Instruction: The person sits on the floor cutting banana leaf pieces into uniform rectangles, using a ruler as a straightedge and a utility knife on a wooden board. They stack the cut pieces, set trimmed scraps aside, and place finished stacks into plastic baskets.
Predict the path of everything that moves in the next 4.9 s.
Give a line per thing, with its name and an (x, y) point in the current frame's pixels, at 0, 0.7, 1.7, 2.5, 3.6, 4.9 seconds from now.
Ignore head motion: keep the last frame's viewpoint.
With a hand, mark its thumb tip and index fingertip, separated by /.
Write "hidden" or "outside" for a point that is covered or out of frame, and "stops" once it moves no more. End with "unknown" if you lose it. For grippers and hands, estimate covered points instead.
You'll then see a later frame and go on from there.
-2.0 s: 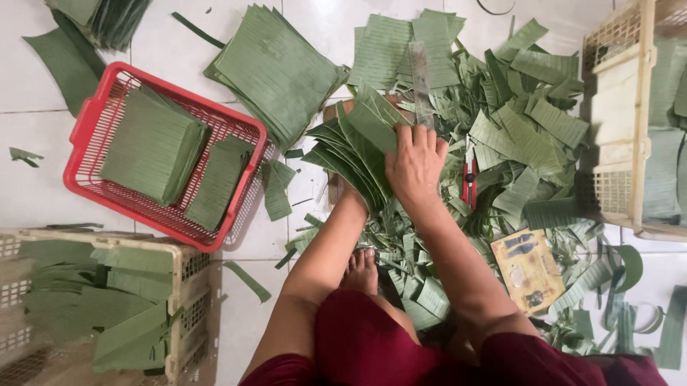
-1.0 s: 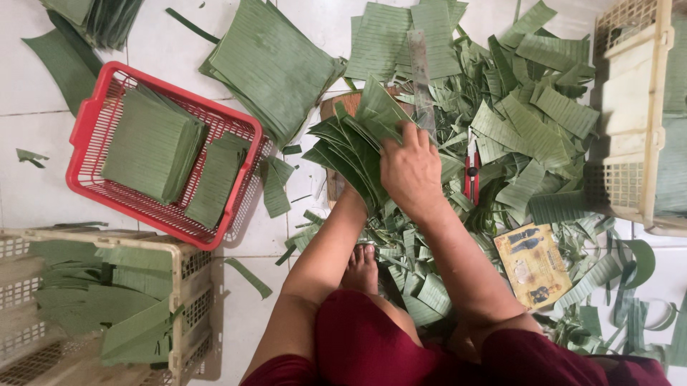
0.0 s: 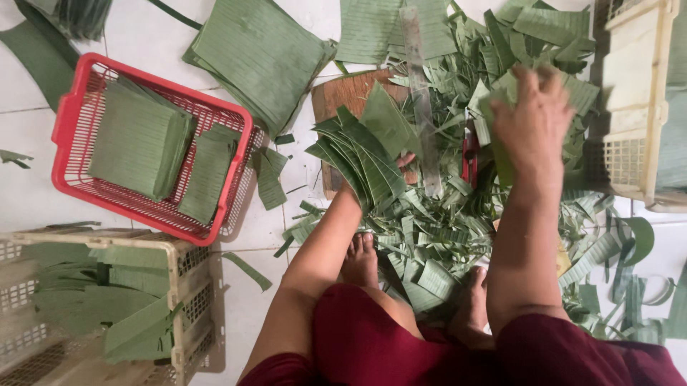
stack of banana leaf pieces: (363, 150) (361, 160) (373, 149) (360, 132) (346, 134) (368, 136)
left hand: (362, 136)/(390, 130) (363, 126)/(389, 113) (354, 131)/(370, 131) (325, 137)/(356, 120) (358, 144)/(335, 96) (347, 139)/(344, 129)
right hand: (502, 95)/(521, 67) (387, 159)/(398, 138) (566, 152)/(566, 148) (377, 167)/(381, 153) (373, 139)/(358, 123) (399, 142)/(400, 130)

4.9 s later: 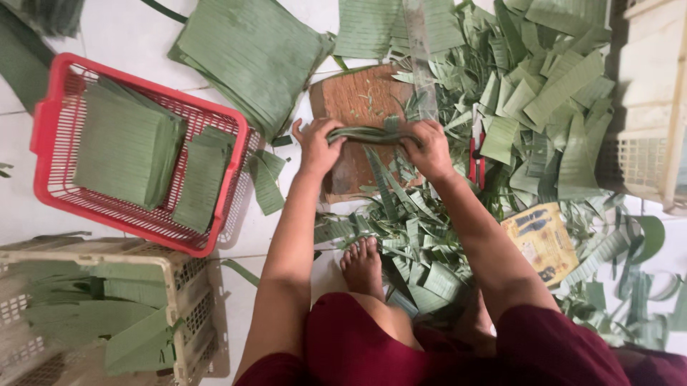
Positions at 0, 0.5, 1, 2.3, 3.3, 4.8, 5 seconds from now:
stack of banana leaf pieces: (370, 135) (370, 124) (346, 114) stops
bundle of long banana leaf strips: hidden hidden hidden outside (644, 273) (479, 129) (433, 143)
left hand: (347, 137)/(343, 127) (344, 124)/(313, 82) (383, 162)/(364, 117) (662, 254)/(644, 243) (651, 268)/(636, 248) (430, 158)/(421, 139) (407, 127)/(397, 102)
right hand: (402, 140)/(403, 128) (399, 133)/(414, 100) (627, 281)/(639, 232) outside (634, 304)/(641, 300) (478, 140)/(474, 102) (431, 156)/(441, 109)

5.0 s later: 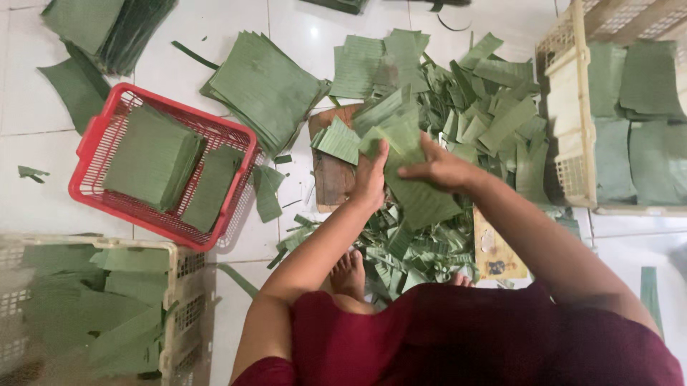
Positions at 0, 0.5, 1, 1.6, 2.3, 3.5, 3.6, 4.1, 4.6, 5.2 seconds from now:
bundle of long banana leaf strips: (406, 161) (350, 170) (360, 172) (375, 176) (378, 173) (379, 175) (377, 173) (374, 168) (370, 167) (366, 162)
single banana leaf piece: hidden hidden hidden hidden (392, 140) (425, 97) (448, 87) (467, 116) stops
left hand: (383, 144)/(378, 131) (345, 145)/(374, 146) (337, 152)/(377, 152) (345, 155)/(383, 159) (350, 154)/(385, 158) (355, 154)/(385, 160) (352, 154)/(382, 159) (356, 153)/(383, 159) (345, 156)/(373, 156) (337, 158)/(374, 152)
right hand: (403, 169)/(412, 136) (375, 163)/(366, 152) (391, 165)/(382, 141) (395, 163)/(395, 164) (415, 161)/(417, 153) (443, 118)/(442, 96) (467, 112)/(463, 92) (392, 162)/(387, 127) (399, 158)/(401, 148) (379, 177)/(383, 143)

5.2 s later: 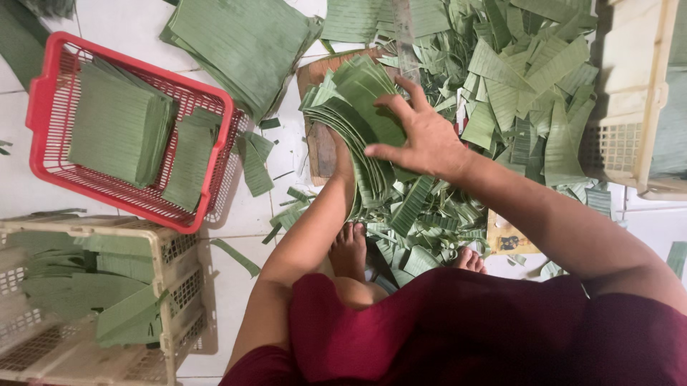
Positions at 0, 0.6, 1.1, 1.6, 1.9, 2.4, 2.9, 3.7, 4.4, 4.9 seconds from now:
bundle of long banana leaf strips: (365, 127) (362, 128) (364, 125) (368, 122) (363, 122) (364, 120) (369, 113) (356, 110) (357, 112) (361, 116)
left hand: (331, 119)/(375, 110) (324, 117)/(372, 107) (327, 116)/(373, 106) (328, 118)/(370, 106) (324, 119)/(366, 110) (320, 119)/(365, 103) (317, 109)/(364, 94) (311, 111)/(358, 91) (311, 112)/(357, 91) (313, 112)/(363, 96)
right hand: (379, 150)/(385, 104) (387, 142)/(380, 110) (391, 135)/(393, 133) (401, 135)/(412, 111) (388, 145)/(377, 113) (382, 139)/(386, 130) (414, 121)/(420, 99) (363, 163)/(375, 120) (369, 157)/(374, 128) (384, 134)/(376, 105)

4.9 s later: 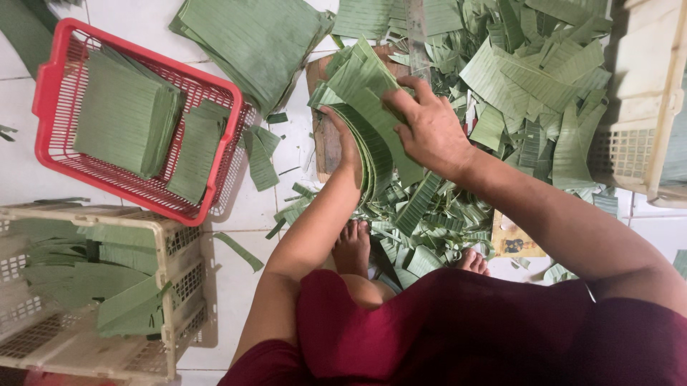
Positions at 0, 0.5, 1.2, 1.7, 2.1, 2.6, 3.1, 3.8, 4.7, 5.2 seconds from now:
bundle of long banana leaf strips: (370, 113) (371, 117) (381, 120) (383, 111) (385, 106) (381, 96) (349, 107) (345, 107) (348, 71) (359, 97)
single banana leaf piece: hidden (393, 114) (414, 90) (501, 51) stops
left hand: (322, 108)/(373, 92) (325, 110)/(376, 94) (333, 112)/(371, 99) (355, 106)/(355, 97) (376, 110)/(382, 97) (360, 226)/(358, 223) (360, 225)/(355, 220) (335, 237)/(330, 241) (334, 154)/(302, 99) (361, 103)/(297, 52)
right hand: (394, 131)/(388, 102) (391, 135)/(392, 122) (436, 84)/(442, 85) (397, 146)/(410, 125) (395, 134)/(410, 87) (382, 103)/(363, 56) (367, 123)/(371, 83) (360, 134)/(369, 86) (369, 97)/(378, 51) (389, 95)/(375, 71)

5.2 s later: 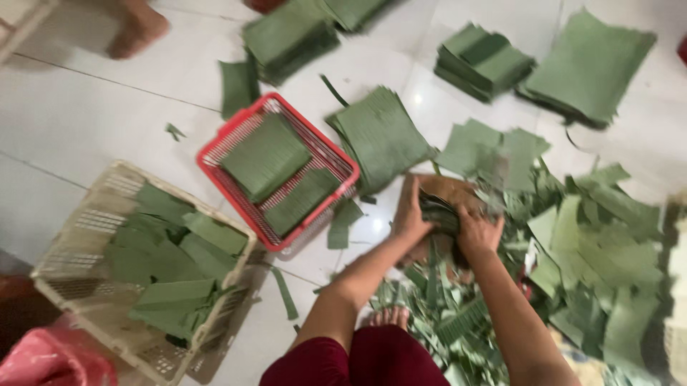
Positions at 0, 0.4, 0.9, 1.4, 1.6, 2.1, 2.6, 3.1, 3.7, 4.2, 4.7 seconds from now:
bundle of long banana leaf strips: (441, 218) (441, 219) (437, 224) (447, 229) (444, 229) (444, 225) (440, 237) stops
metal ruler: (497, 182) (497, 182) (497, 182) (497, 182) (497, 182) (497, 182) (497, 182) (497, 182) (523, 210) (475, 208) (469, 211)
left hand: (443, 222)/(414, 170) (438, 237)/(438, 187) (432, 235)/(440, 208) (424, 232)/(430, 213) (427, 232)/(432, 213) (427, 228)/(430, 209) (440, 213)/(440, 164) (439, 242)/(438, 215) (436, 250)/(435, 218) (434, 252)/(432, 219) (433, 259)/(433, 213)
right hand: (464, 226)/(458, 205) (458, 235)/(460, 213) (457, 230)/(446, 215) (465, 250)/(479, 216) (466, 248)/(473, 227) (471, 248)/(476, 226) (439, 266)/(460, 244) (445, 260)/(464, 249) (481, 277)/(494, 276) (451, 285)/(452, 286) (443, 286)/(452, 288)

